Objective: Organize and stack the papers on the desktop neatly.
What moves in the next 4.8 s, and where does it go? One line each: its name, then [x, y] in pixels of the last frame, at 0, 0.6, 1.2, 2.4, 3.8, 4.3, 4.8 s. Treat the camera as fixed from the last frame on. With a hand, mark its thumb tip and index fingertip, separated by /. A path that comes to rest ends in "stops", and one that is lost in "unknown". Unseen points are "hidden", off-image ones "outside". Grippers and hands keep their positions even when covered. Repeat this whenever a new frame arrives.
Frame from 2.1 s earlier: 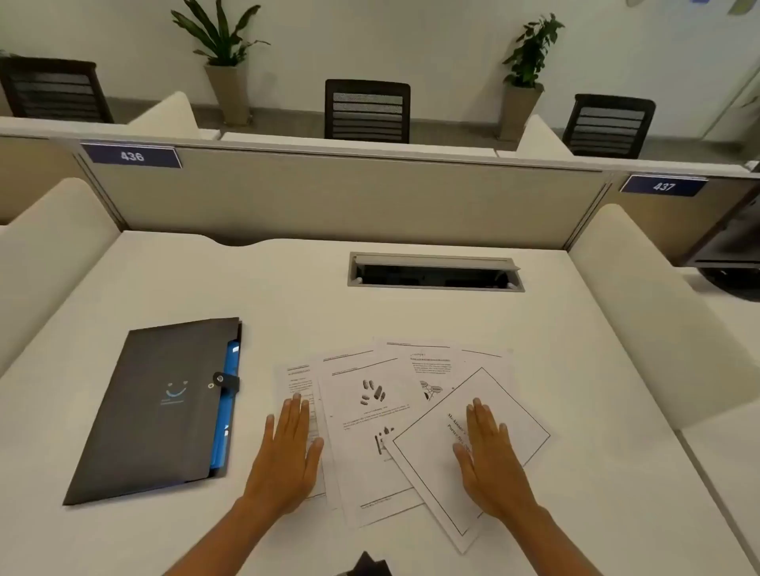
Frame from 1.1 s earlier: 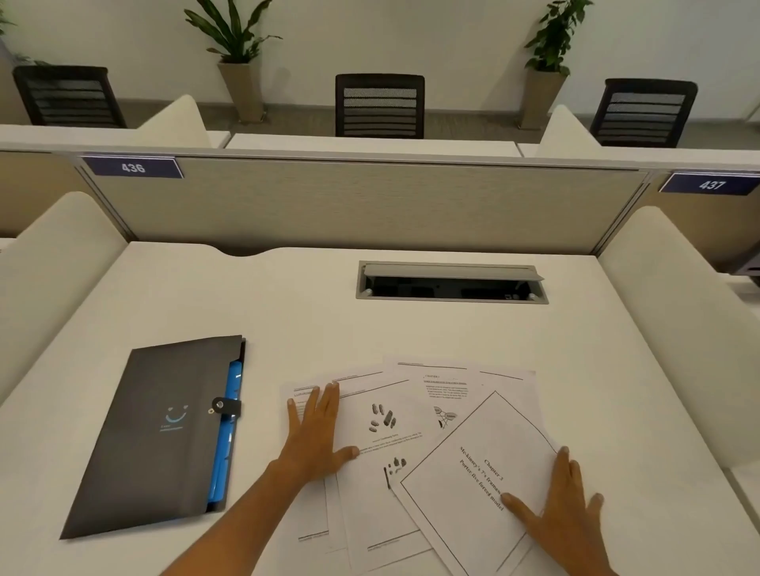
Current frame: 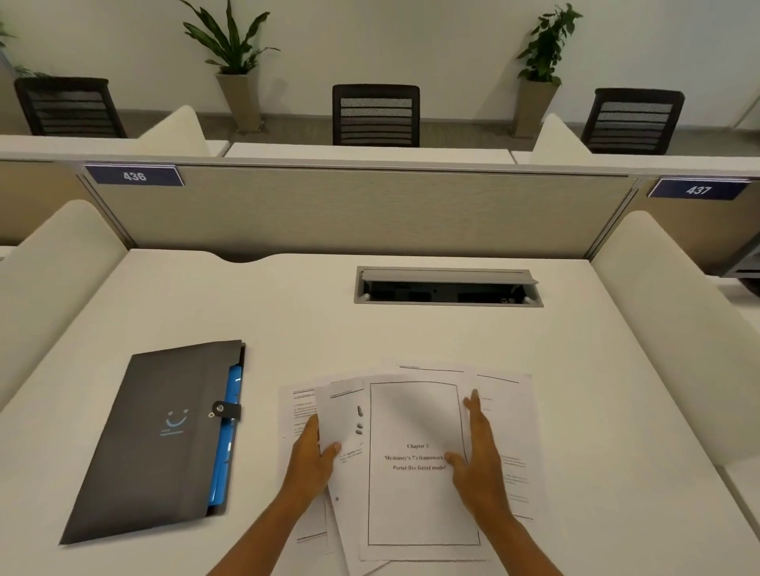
paper stack with bordered title page: [416, 463] [375, 465] [353, 476] [349, 464] [347, 490] [341, 481] [351, 466]
sheet with hub diagram: [443, 402] [443, 402] [442, 451] [447, 446] hidden hidden hidden
left hand: [339, 444]/[322, 414] [344, 456]/[320, 419] [320, 465]/[291, 436] [312, 458]/[295, 433] [314, 488]/[298, 465] [311, 475]/[294, 456] [317, 460]/[306, 441]
right hand: [451, 460]/[474, 393] [396, 439]/[422, 379] [443, 420]/[474, 360] [476, 419]/[472, 421] [493, 419]/[519, 370] [497, 433]/[521, 375] [535, 431]/[579, 394]

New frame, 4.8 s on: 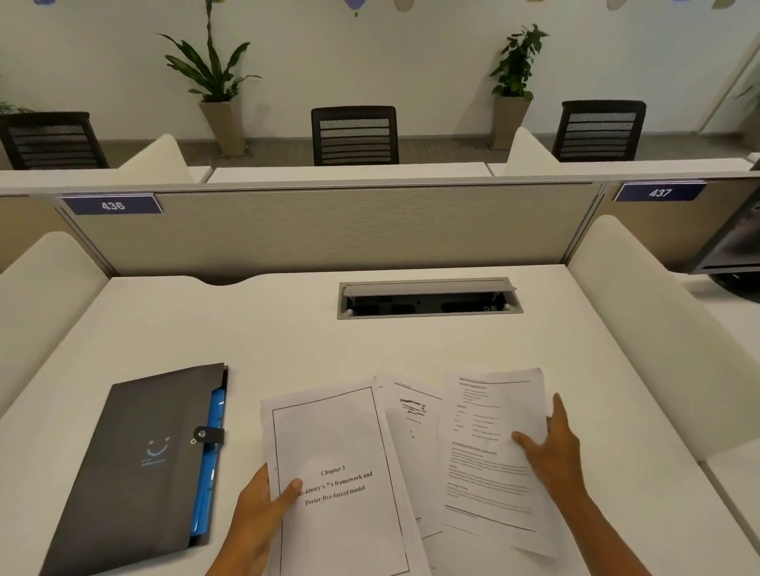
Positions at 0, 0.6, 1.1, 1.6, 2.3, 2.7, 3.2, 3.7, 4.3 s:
paper stack with bordered title page: [336, 485] [347, 472] [347, 501] [312, 506] [281, 506] [289, 494] [308, 499] [317, 510] [290, 495]
sheet with lists and paragraphs: [494, 457] [465, 472] hidden hidden hidden hidden hidden hidden hidden
sheet with black icons: [418, 449] [418, 449] [418, 449] [418, 449] [418, 449] [418, 449] [418, 449] [418, 449] [400, 463]
left hand: [300, 480]/[288, 462] [313, 468]/[306, 447] [312, 495]/[307, 475] [276, 506]/[264, 492] [242, 519]/[232, 503] [253, 504]/[244, 488] [270, 496]/[264, 483] [283, 512]/[278, 501] [247, 504]/[239, 487]
right hand: [516, 437]/[556, 397] [507, 419]/[502, 399] [411, 454]/[394, 448] [377, 427]/[380, 412] [375, 443]/[386, 375] [389, 435]/[407, 397] [393, 439]/[386, 430] [361, 454]/[351, 456] [427, 439]/[454, 390]

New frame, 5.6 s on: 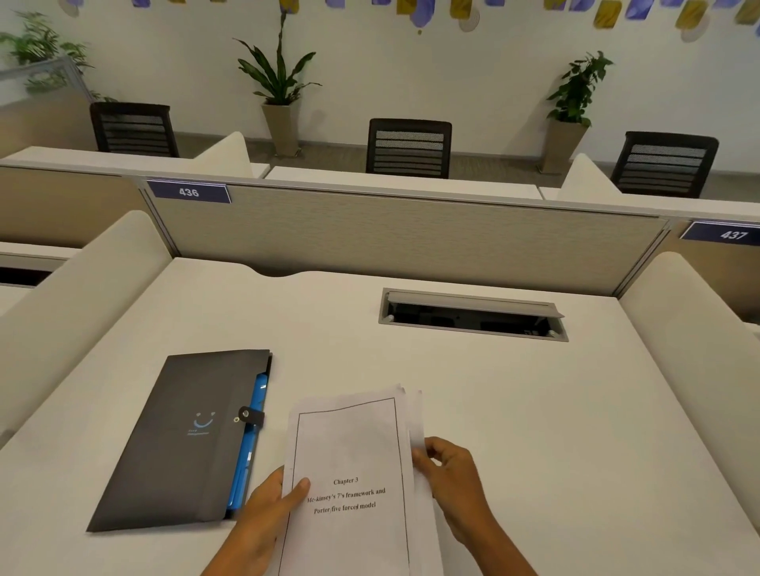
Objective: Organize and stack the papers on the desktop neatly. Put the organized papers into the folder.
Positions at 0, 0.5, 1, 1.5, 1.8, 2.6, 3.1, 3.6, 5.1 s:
dark gray folder with blue pockets: [191, 433] [191, 433] [191, 433] [191, 433] [191, 433] [191, 433] [191, 433] [191, 433] [231, 429]
paper stack with bordered title page: [347, 490] [331, 510] [300, 499] [320, 488] [336, 490] [369, 468] [409, 421] [411, 428] [410, 440]
sheet with printed text: hidden [351, 408] [380, 471] [400, 475] [412, 479] hidden hidden hidden hidden
left hand: [307, 481]/[303, 471] [292, 507]/[281, 491] [259, 500]/[251, 488] [281, 486]/[272, 470] [295, 483]/[284, 470] [325, 456]/[317, 446] [359, 419]/[355, 402] [358, 442]/[355, 422] [229, 435]/[234, 402]
right hand: [412, 450]/[405, 451] [396, 431]/[389, 447] [375, 463]/[389, 388] [402, 465]/[409, 430] [410, 465]/[400, 457] [406, 451]/[410, 439] [452, 426]/[453, 419] [441, 449]/[451, 428] [451, 461]/[450, 442]

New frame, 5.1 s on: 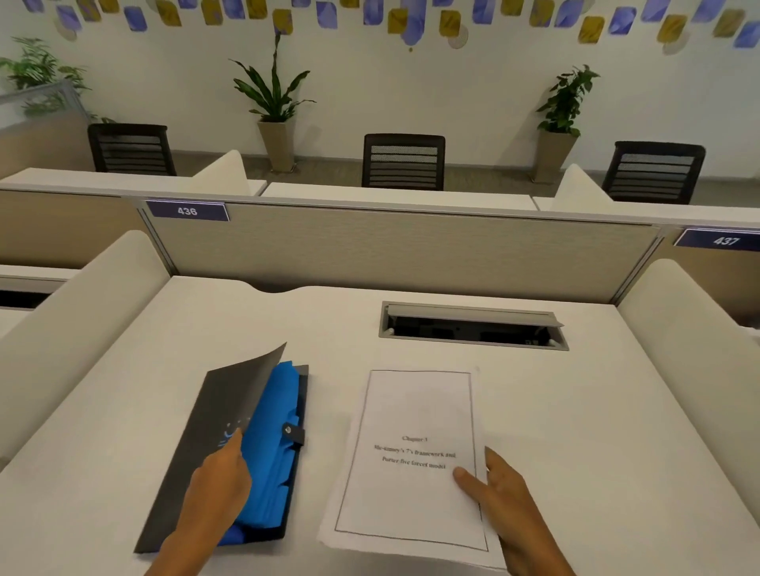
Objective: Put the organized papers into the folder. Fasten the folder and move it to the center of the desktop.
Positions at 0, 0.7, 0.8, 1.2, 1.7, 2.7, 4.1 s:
dark gray folder with blue pockets: [232, 451] [322, 455] [325, 455] [332, 457] [352, 456] [348, 478] [348, 474]
paper stack with bordered title page: [414, 457] [411, 431] [407, 428] [388, 428] [372, 437] hidden hidden
left hand: [230, 457]/[234, 423] [330, 455]/[327, 425] [332, 455]/[328, 424] [344, 457]/[336, 425] [356, 464]/[358, 439] [394, 508]/[383, 469] [399, 521]/[382, 489]
right hand: [456, 477]/[455, 458] [449, 411]/[441, 395] [440, 406]/[433, 386] [418, 419]/[416, 404] [358, 451]/[361, 450] [412, 480]/[414, 454] [392, 468]/[397, 463]

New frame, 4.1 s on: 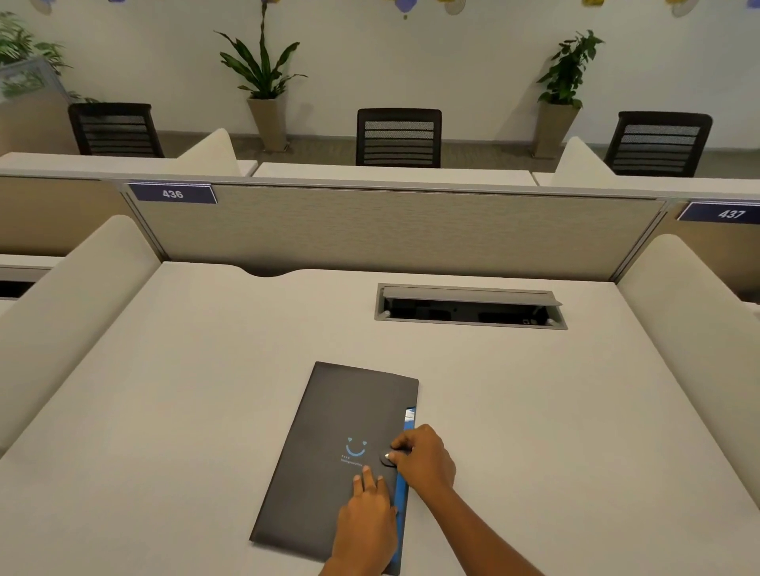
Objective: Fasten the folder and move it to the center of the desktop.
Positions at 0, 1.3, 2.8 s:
dark gray folder with blue pockets: [344, 457] [344, 460] [310, 335]
left hand: [396, 502]/[379, 471] [280, 461]/[274, 449] [253, 330]/[264, 346]
right hand: [388, 450]/[394, 445] [399, 471]/[412, 467] [366, 343]/[362, 340]

